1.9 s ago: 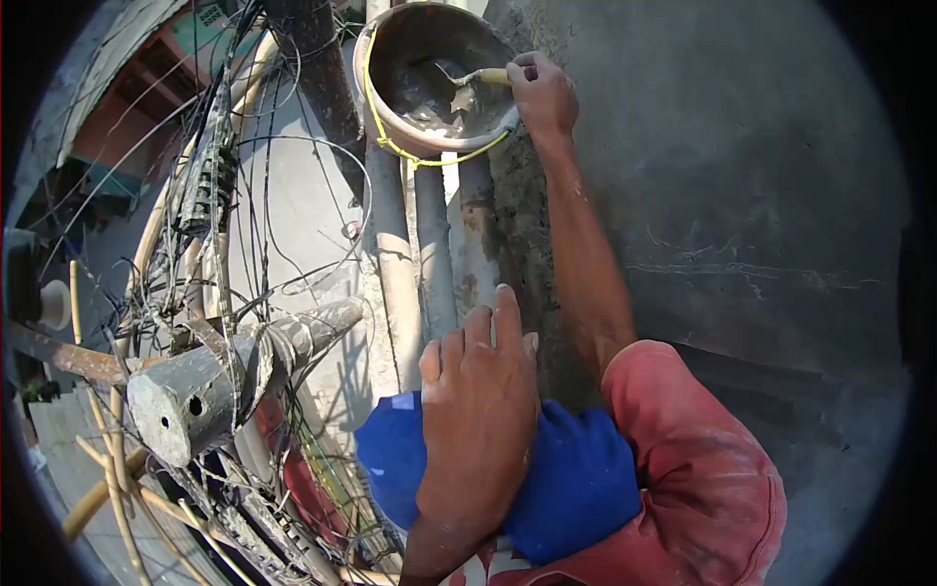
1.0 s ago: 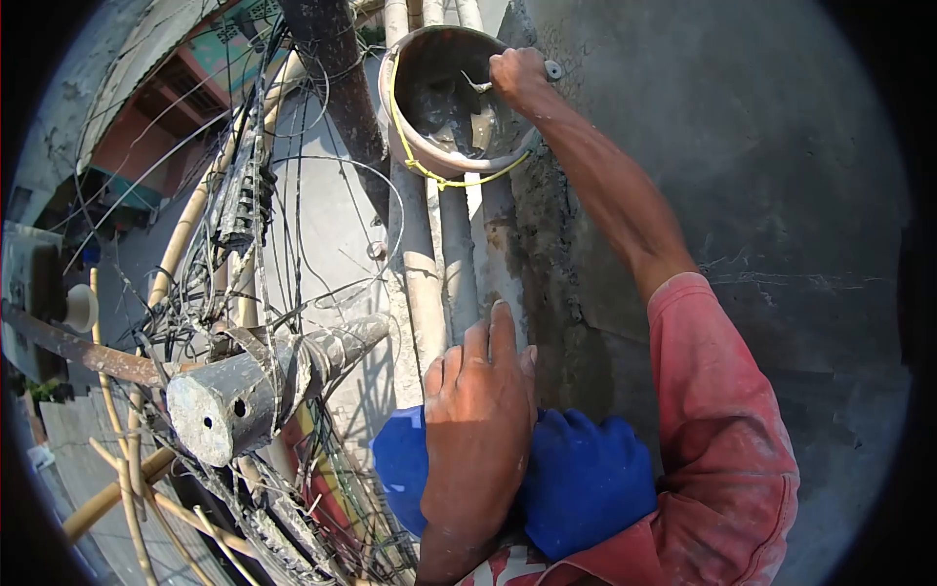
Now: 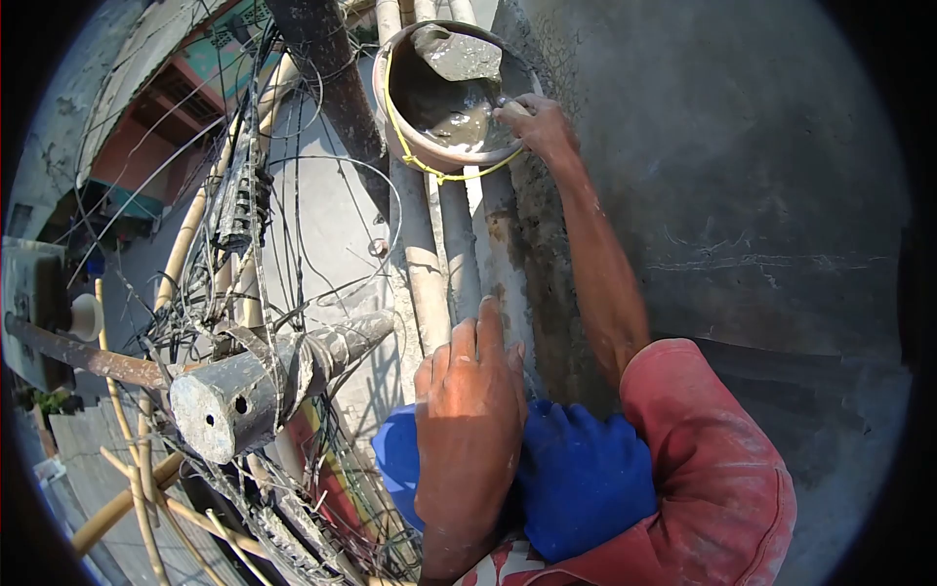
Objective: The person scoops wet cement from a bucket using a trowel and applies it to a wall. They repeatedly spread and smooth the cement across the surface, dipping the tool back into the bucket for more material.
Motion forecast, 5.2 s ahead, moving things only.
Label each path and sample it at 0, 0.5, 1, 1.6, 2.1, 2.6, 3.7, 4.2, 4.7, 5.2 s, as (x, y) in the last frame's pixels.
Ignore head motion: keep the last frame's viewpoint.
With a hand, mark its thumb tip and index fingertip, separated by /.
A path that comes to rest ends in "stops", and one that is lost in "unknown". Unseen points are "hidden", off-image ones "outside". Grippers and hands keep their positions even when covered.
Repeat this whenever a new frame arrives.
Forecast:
trowel with wooden handle: (476, 67) (560, 223) (566, 311) (557, 289) (568, 282) (557, 267) (562, 243) (562, 229) (559, 237) (558, 221)
left hand: (518, 351)/(488, 303) (492, 369)/(472, 330) (491, 365)/(476, 327) (490, 370)/(476, 331) (494, 366)/(482, 328) (496, 366)/(485, 329) (496, 383)/(479, 343) (494, 388)/(480, 348) (478, 394)/(466, 356) (476, 395)/(462, 356)
right hand: (495, 115)/(509, 110) (539, 256)/(550, 255) (547, 338)/(552, 343) (535, 322)/(539, 324) (546, 301)/(548, 305) (535, 287)/(538, 294) (536, 258)/(540, 268) (540, 245)/(541, 257) (539, 256)/(539, 265) (538, 238)/(541, 249)

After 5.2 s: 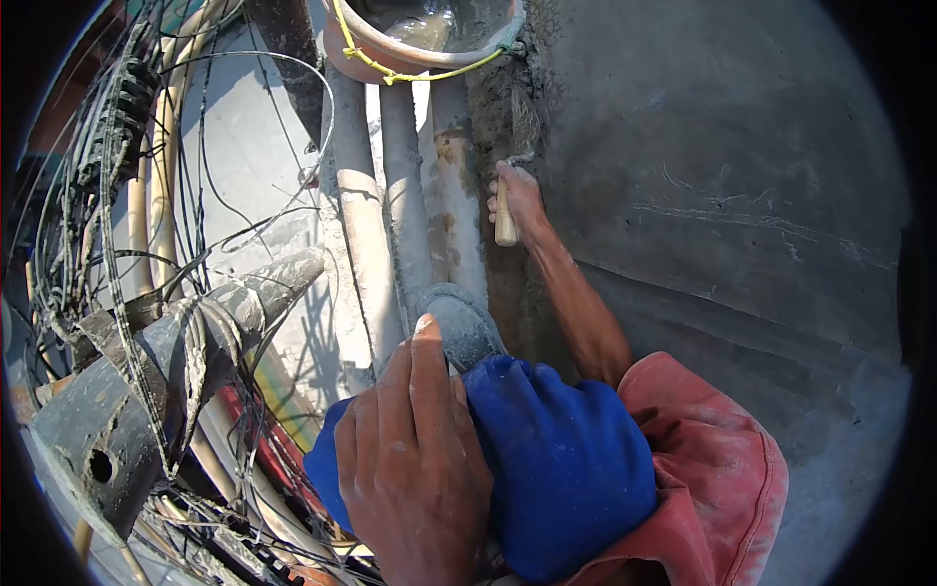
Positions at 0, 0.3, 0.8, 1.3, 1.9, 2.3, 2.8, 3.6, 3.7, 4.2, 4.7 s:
trowel with wooden handle: (526, 145) (540, 149) outside outside outside (556, 136) (506, 145) (523, 119) (523, 108) (527, 126) (525, 127)
left hand: (453, 384)/(429, 325) (440, 385)/(419, 329) (465, 385)/(439, 323) (450, 390)/(422, 334) (451, 391)/(426, 336) (447, 402)/(426, 341) (438, 402)/(422, 343) (445, 393)/(431, 336) stops
right hand: (500, 162)/(502, 175) (516, 164)/(514, 177) outside (433, 3)/(437, 7) (481, 16)/outside (527, 167)/(535, 165) (486, 160)/(490, 170) (501, 126)/(499, 136) (503, 116)/(499, 125) (501, 134)/(499, 144) (497, 136)/(497, 147)

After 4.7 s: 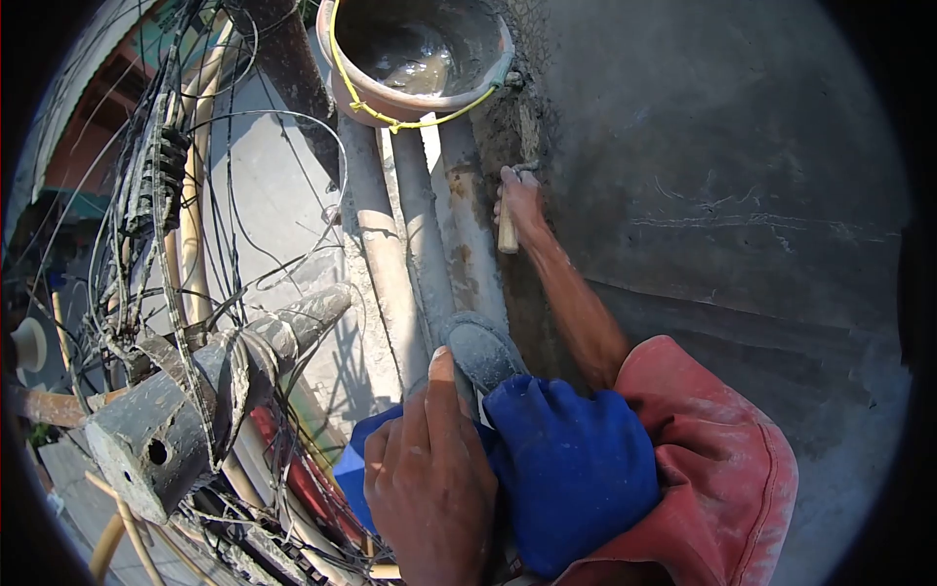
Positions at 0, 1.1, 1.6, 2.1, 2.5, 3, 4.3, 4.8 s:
trowel with wooden handle: (527, 157) (519, 128) (526, 148) (548, 162) (421, 36) (392, 36) (539, 281) (551, 285)
left hand: (450, 407)/(438, 356) (462, 403)/(445, 350) (453, 408)/(439, 360) (447, 411)/(433, 363) (449, 411)/(437, 365) (451, 405)/(439, 362) (468, 415)/(451, 365) (468, 409)/(456, 361)
right hand: (502, 168)/(504, 178) (496, 144)/(497, 150) (502, 161)/(504, 168) (522, 173)/(523, 183) (460, 44)/(460, 42) (422, 46)/(426, 51) (520, 311)/(525, 314) (524, 299)/(528, 305)

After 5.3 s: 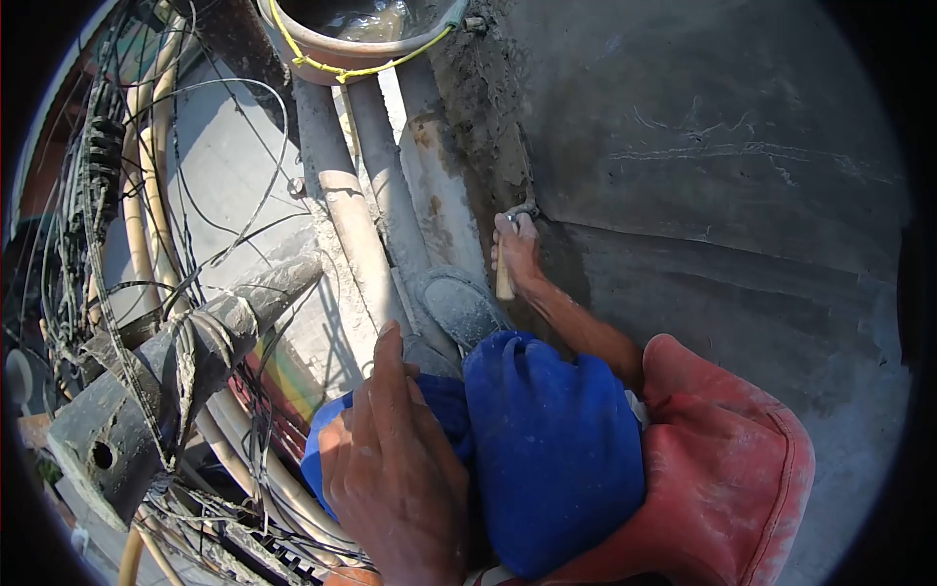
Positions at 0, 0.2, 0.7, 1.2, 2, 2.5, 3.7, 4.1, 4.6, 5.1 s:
trowel with wooden handle: (524, 202) (523, 242) (551, 235) (555, 218) outside outside (558, 281) (573, 281) (545, 256) (532, 281)
left hand: (403, 388)/(390, 331) (410, 380)/(397, 325) (399, 394)/(386, 337) (405, 387)/(393, 333) (401, 400)/(377, 348) (406, 405)/(381, 351) (405, 387)/(392, 327) (395, 386)/(386, 328) (428, 399)/(412, 327) (411, 386)/(372, 330)
right hand: (496, 218)/(501, 226) (504, 260)/(511, 268) (529, 261)/(533, 271) (530, 246)/(534, 260) (355, 2)/(360, 5) (387, 4)/outside (546, 302)/(547, 311) (559, 300)/(565, 316) (524, 274)/(529, 284) (517, 295)/(527, 296)

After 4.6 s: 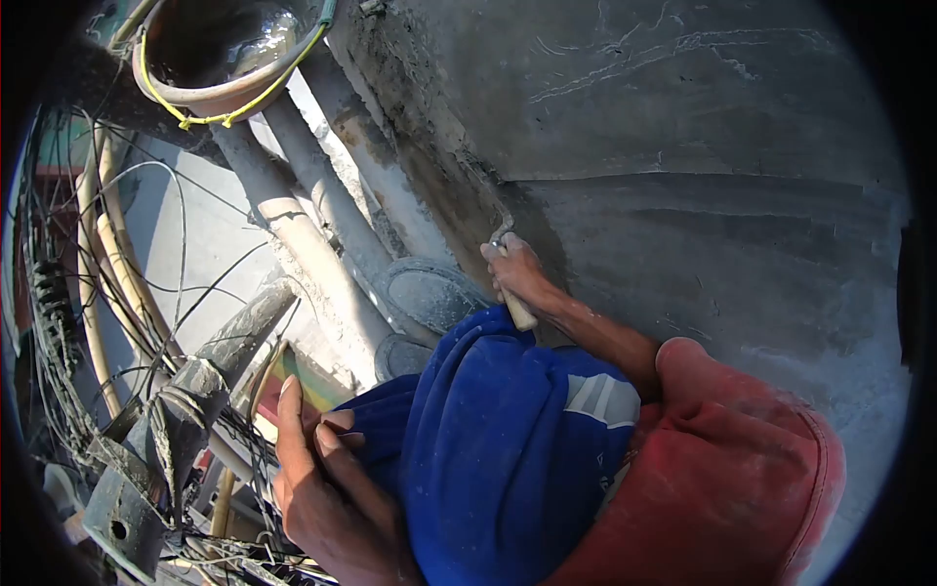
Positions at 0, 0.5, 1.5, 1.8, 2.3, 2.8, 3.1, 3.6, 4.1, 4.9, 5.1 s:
trowel with wooden handle: (501, 223) (494, 252) (489, 205) (497, 207) (525, 233) (508, 225) (492, 198) (480, 184) (477, 192) (488, 215) (454, 173)
left hand: (336, 437)/(300, 373) (324, 425)/(283, 377) (338, 433)/(297, 355) (316, 441)/(288, 396) (315, 440)/(285, 386) (318, 438)/(288, 384) (316, 441)/(286, 388) (314, 434)/(283, 385) unknown
right hand: (482, 247)/(492, 256) (480, 271)/(495, 267) (472, 230)/(482, 242) (481, 236)/(489, 249) (512, 261)/(518, 275) (497, 258)/(509, 270) (475, 226)/(483, 238) (461, 214)/(472, 226) (461, 221)/(473, 231) (472, 243)/(480, 253) (439, 201)/(449, 210)

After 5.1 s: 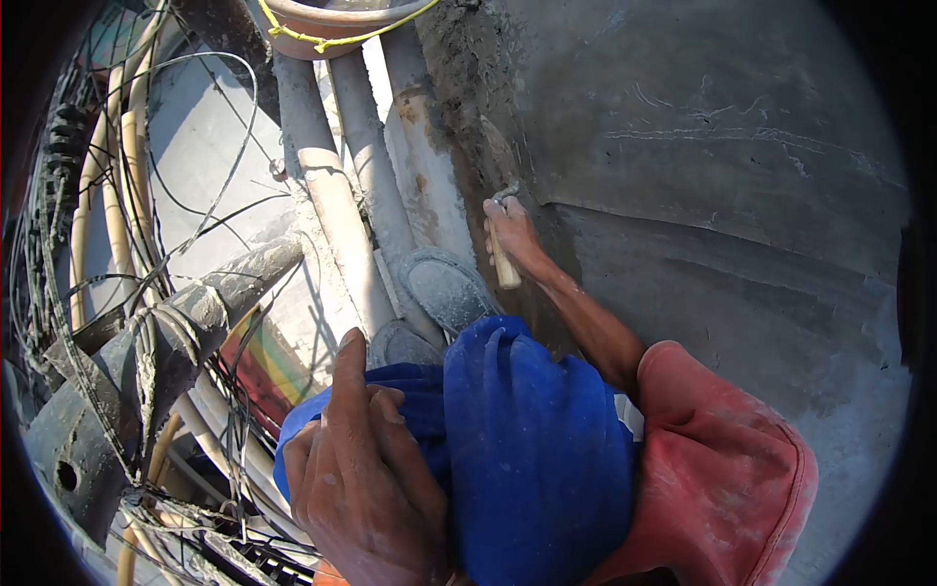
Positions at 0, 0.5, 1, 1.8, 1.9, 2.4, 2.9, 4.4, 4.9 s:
trowel with wooden handle: (507, 179) (500, 124) (510, 98) (479, 70) (488, 66) (500, 96) (504, 129) outside hidden
left hand: (373, 401)/(345, 337) (365, 404)/(338, 341) (356, 405)/(331, 346) (365, 403)/(331, 337) (364, 405)/(329, 337) (366, 403)/(335, 335) (364, 406)/(335, 343) (432, 430)/(380, 359) unknown
right hand: (485, 201)/(489, 213) (479, 141)/(484, 153) (479, 113)/(485, 128) (453, 82)/(455, 94) (461, 77)/(463, 91) (483, 109)/(476, 124) (482, 145)/(483, 163) outside unknown

